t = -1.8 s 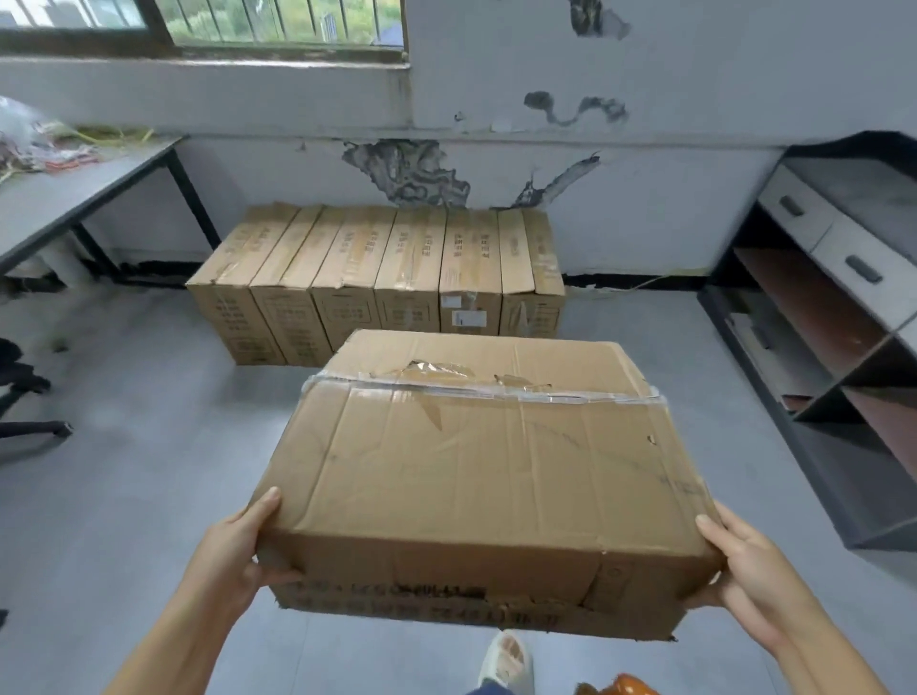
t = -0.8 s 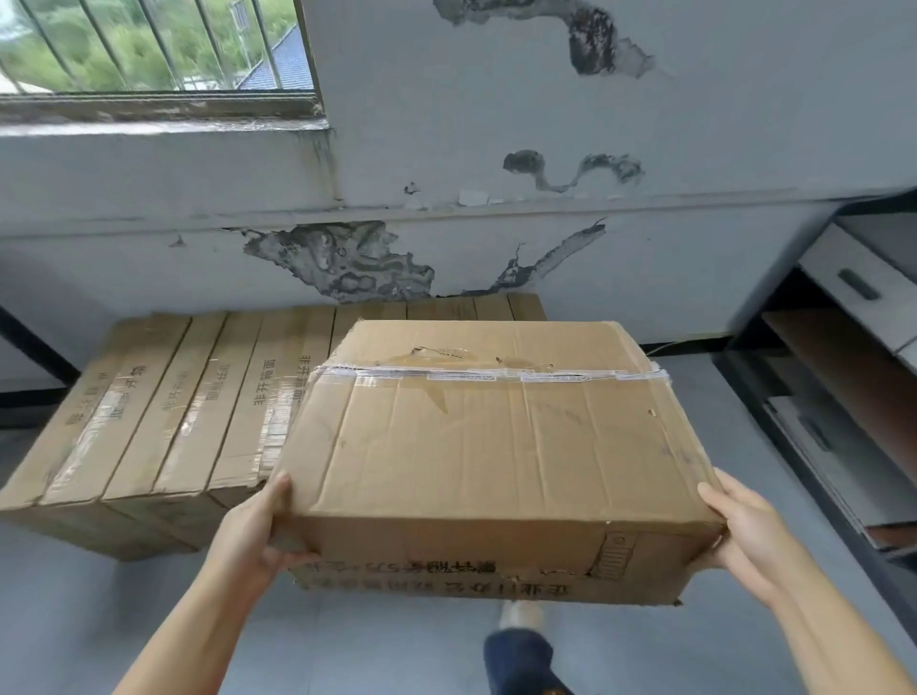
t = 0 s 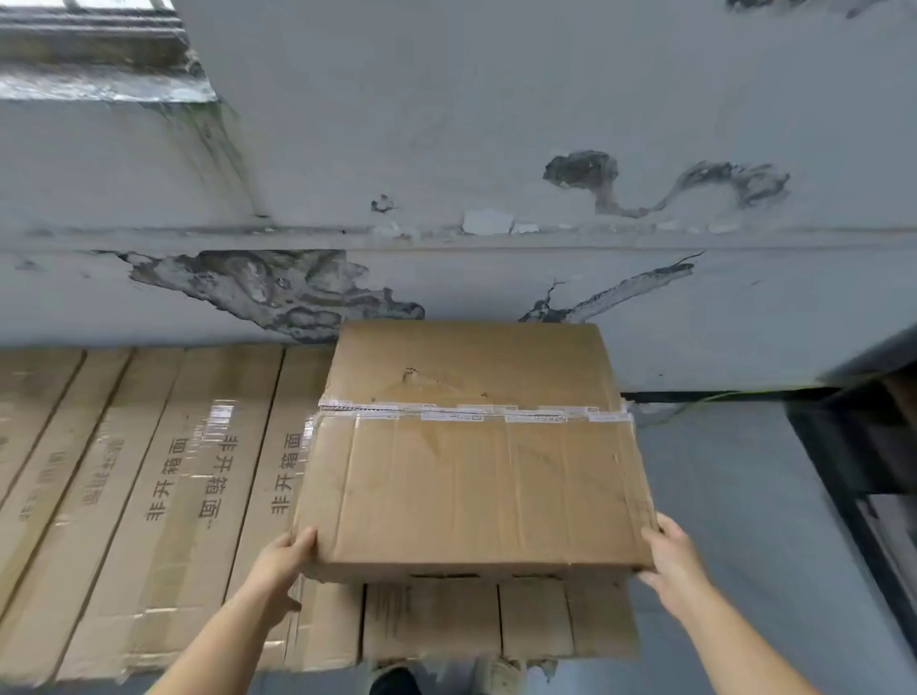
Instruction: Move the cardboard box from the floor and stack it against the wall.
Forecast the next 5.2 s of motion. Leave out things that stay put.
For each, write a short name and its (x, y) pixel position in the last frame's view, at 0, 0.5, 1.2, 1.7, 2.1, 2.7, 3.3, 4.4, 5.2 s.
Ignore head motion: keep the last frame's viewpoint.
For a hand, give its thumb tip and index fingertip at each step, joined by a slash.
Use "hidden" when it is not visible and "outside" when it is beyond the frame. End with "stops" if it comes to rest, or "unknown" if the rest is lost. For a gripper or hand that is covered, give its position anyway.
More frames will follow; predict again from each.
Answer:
wide cardboard box with white tape: (476, 447) (474, 434) (475, 415) (475, 415) (475, 415) (475, 415) hidden hidden hidden
left hand: (314, 526)/(304, 533) (325, 526)/(327, 534) (332, 509)/(321, 482) outside outside unknown
right hand: (640, 526)/(633, 507) (633, 515)/(639, 488) (626, 513)/(637, 466) outside outside unknown

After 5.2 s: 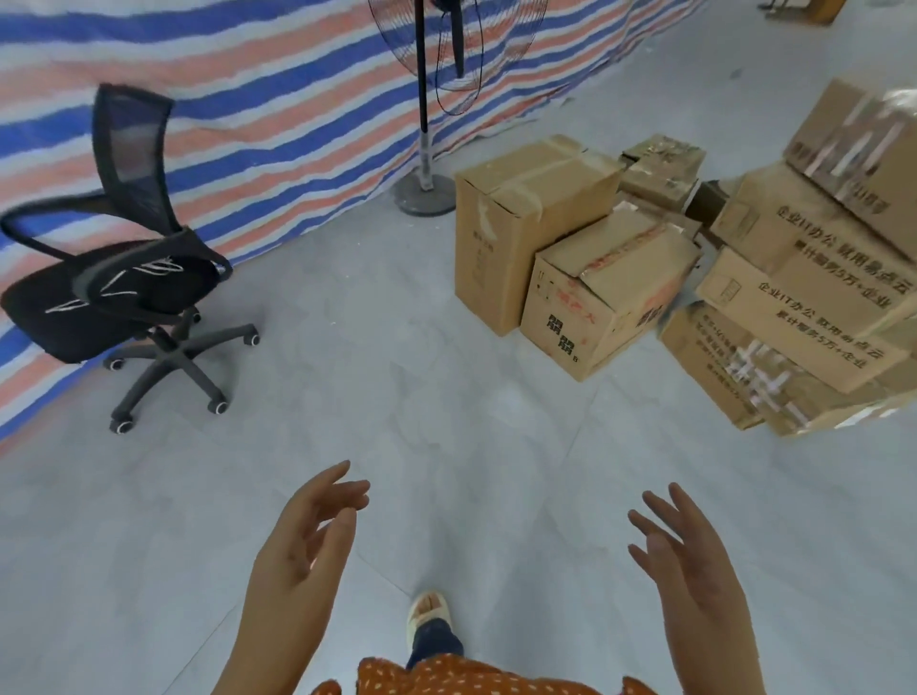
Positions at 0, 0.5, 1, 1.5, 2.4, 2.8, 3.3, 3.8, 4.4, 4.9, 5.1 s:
tall cardboard box with torn tape marks: (527, 222) (527, 222) (527, 222) (527, 222) (542, 219) (534, 202) (490, 188) (451, 167) (370, 271) (291, 509) (253, 646)
left hand: (346, 525)/(355, 473) (390, 257)/(394, 236) (458, 134)/(458, 123) (452, 116)/(458, 106) (465, 172)/(462, 180) (473, 140)/(472, 145) (442, 107)/(440, 110) (407, 104)/(402, 113) (328, 248)/(332, 251) (280, 635)/(276, 649) outside
right hand: (655, 531)/(666, 488) (563, 271)/(571, 253) (582, 162)/(587, 139) (547, 156)/(555, 147) (520, 203)/(528, 217) (542, 169)/(547, 176) (528, 146)/(527, 156) (522, 120)/(519, 129) (445, 182)/(434, 187) (333, 342)/(315, 354) (267, 438)/(248, 457)

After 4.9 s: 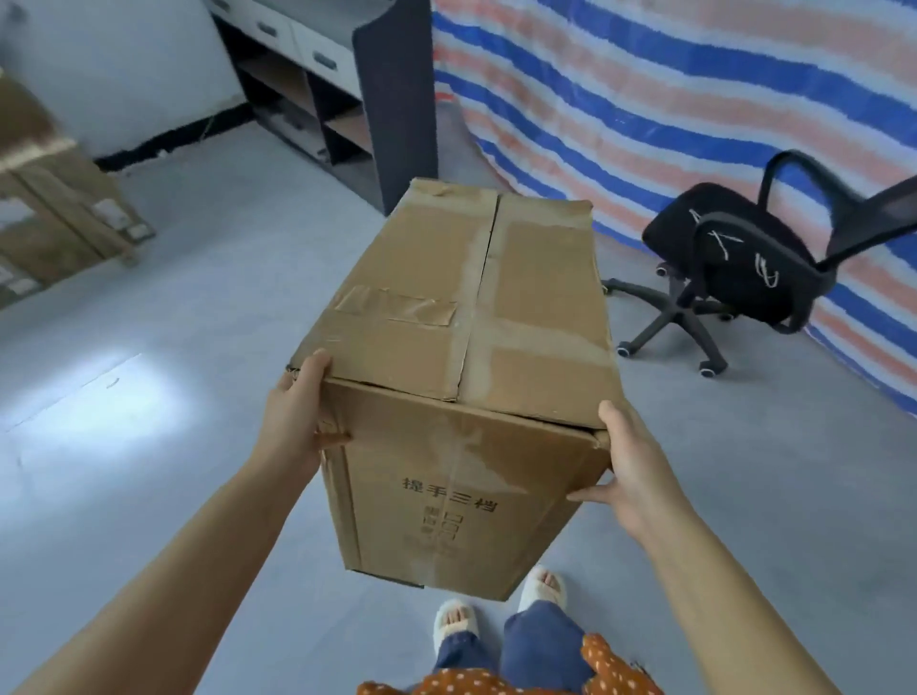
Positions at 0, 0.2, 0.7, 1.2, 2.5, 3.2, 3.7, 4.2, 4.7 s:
tall cardboard box with torn tape marks: (461, 384) (367, 361) (180, 292) (104, 226) (125, 53) (82, 27) (101, 79) (92, 93) (98, 100)
left hand: (321, 351)/(324, 354) (193, 353)/(203, 356) outside outside outside outside (33, 48)/(29, 52) (39, 83)/(42, 89) (45, 92)/(52, 101)
right hand: (600, 400)/(592, 386) (486, 342)/(476, 332) (251, 210)/(241, 208) (140, 132)/(123, 131) outside outside (125, 31)/(125, 32) (121, 57)/(133, 64) (127, 66)/(140, 74)

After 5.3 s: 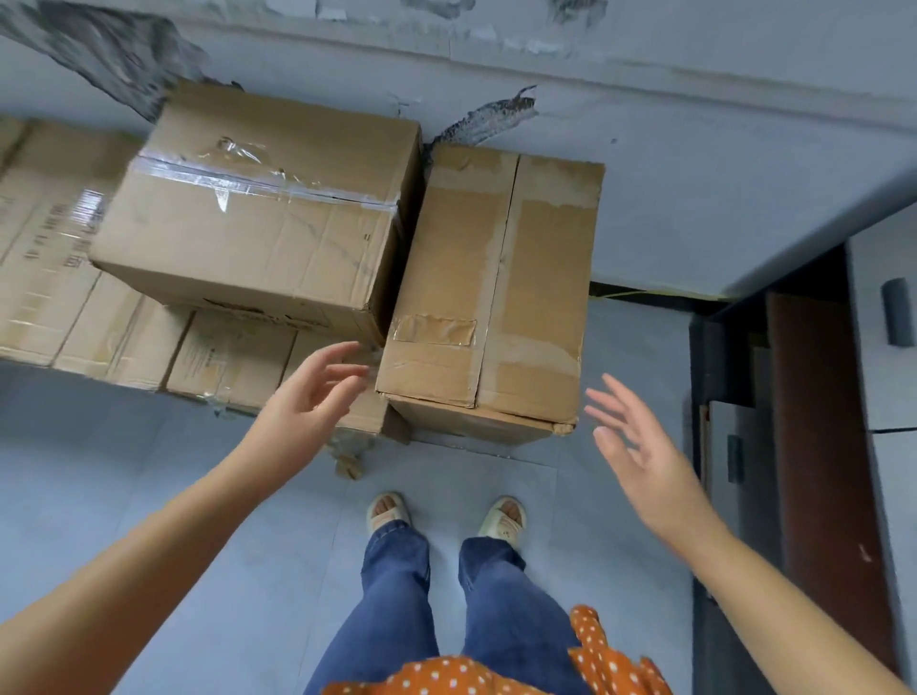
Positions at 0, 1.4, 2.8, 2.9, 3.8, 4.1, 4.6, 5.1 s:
left hand: (362, 373)/(368, 343) outside unknown
right hand: (591, 423)/(595, 374) outside unknown

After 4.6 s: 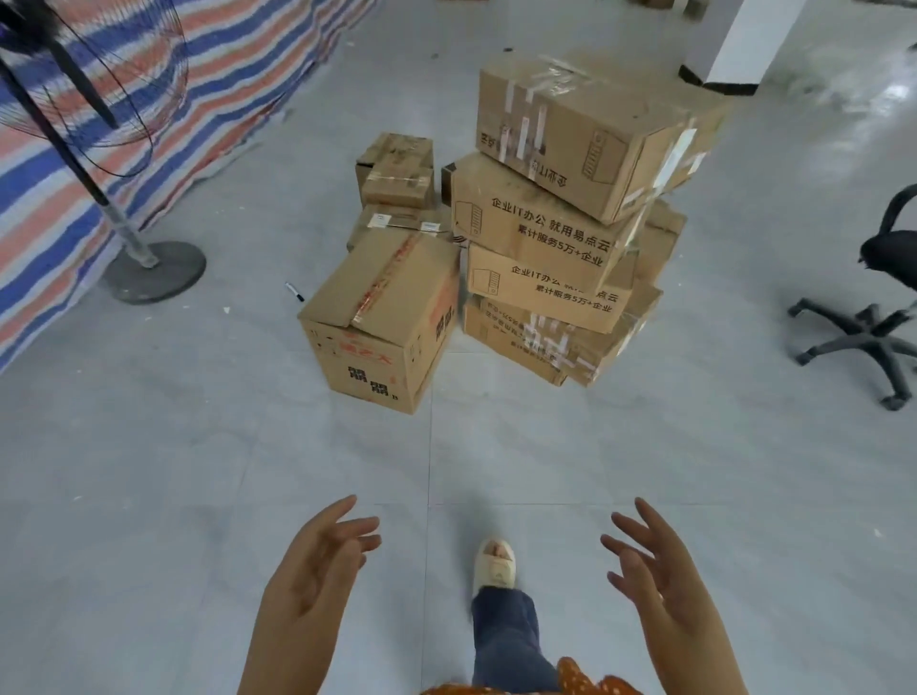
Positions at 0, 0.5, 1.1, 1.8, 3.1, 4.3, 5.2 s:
cardboard box with red-printed tape: (383, 315) (383, 315) (383, 315) (397, 314) (264, 263) outside hidden
left hand: (367, 535)/(363, 503) (342, 312)/(344, 289) (255, 209)/(261, 209) (314, 305)/(314, 315) (169, 233)/(169, 242) outside unknown
right hand: (629, 555)/(635, 504) (493, 250)/(495, 244) (388, 236)/(400, 232) (405, 327)/(418, 332) (315, 185)/(312, 189) outside unknown

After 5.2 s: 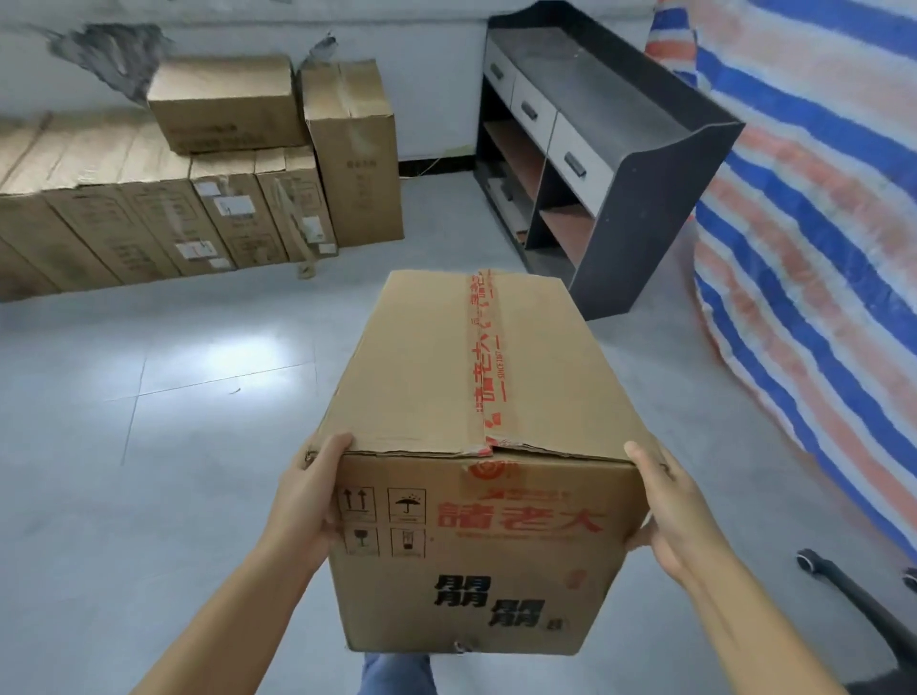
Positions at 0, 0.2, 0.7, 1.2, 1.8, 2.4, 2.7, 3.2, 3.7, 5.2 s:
cardboard box with red-printed tape: (476, 456) (460, 332) (475, 163) (489, 80) (455, 25) (444, 55) (432, 99) (427, 115) (424, 113) outside
left hand: (350, 433)/(360, 441) (363, 314)/(371, 324) (406, 152)/(410, 166) (433, 72)/(434, 86) (410, 23)/(412, 29) (408, 69)/(408, 74) (411, 130)/(403, 134) (410, 153)/(410, 157) (410, 154)/(405, 162) outside
right hand: (628, 443)/(615, 427) (588, 333)/(579, 327) (561, 176)/(556, 178) (552, 88)/(546, 93) (509, 38)/(508, 43) (483, 70)/(483, 73) (479, 123)/(481, 124) (472, 145)/(474, 152) (465, 151)/(470, 155) (474, 1)/outside

